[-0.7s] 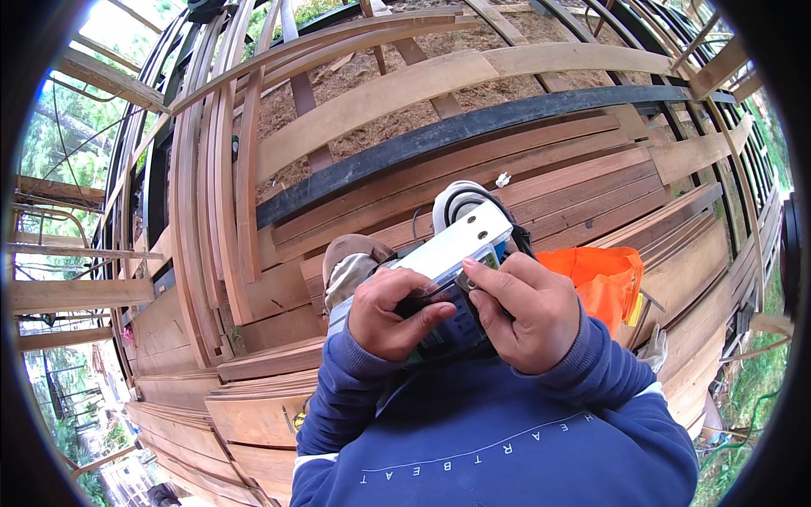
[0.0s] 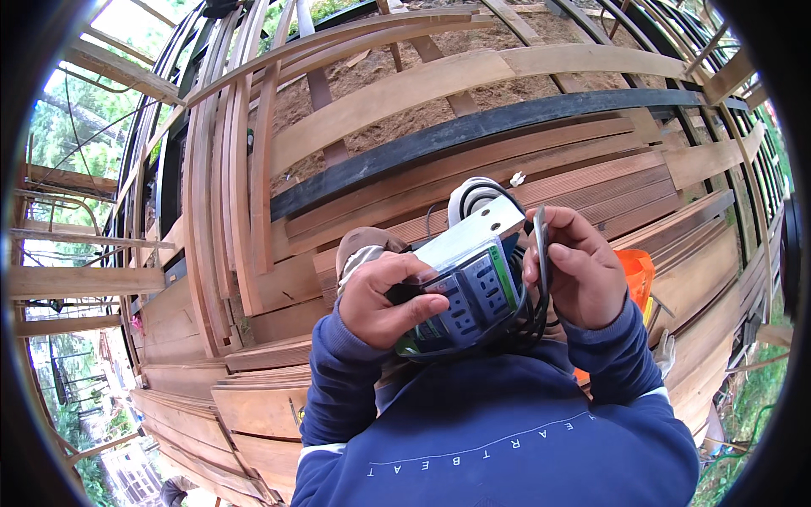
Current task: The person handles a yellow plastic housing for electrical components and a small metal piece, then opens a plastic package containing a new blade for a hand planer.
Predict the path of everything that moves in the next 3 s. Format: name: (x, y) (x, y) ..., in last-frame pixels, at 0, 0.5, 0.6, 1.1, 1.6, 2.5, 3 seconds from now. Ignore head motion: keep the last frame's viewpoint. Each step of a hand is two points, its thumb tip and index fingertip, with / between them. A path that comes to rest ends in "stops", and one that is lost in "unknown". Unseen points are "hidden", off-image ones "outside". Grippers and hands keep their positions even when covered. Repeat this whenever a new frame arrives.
clear plastic package with green and black printed card: (466, 298) (475, 276) (476, 231) (492, 227) (519, 188) (534, 192) (529, 200)
left hand: (445, 304)/(432, 284) (450, 276)/(431, 224) (461, 228)/(417, 169) (477, 248)/(449, 207) (449, 206)/(440, 195) (466, 207)/(469, 193) (463, 202)/(453, 180)
right hand: (550, 249)/(530, 210) (501, 282)/(488, 247) (503, 250)/(495, 222) (500, 251)/(494, 219) (510, 267)/(528, 248) (534, 242)/(532, 218) (535, 235)/(528, 211)

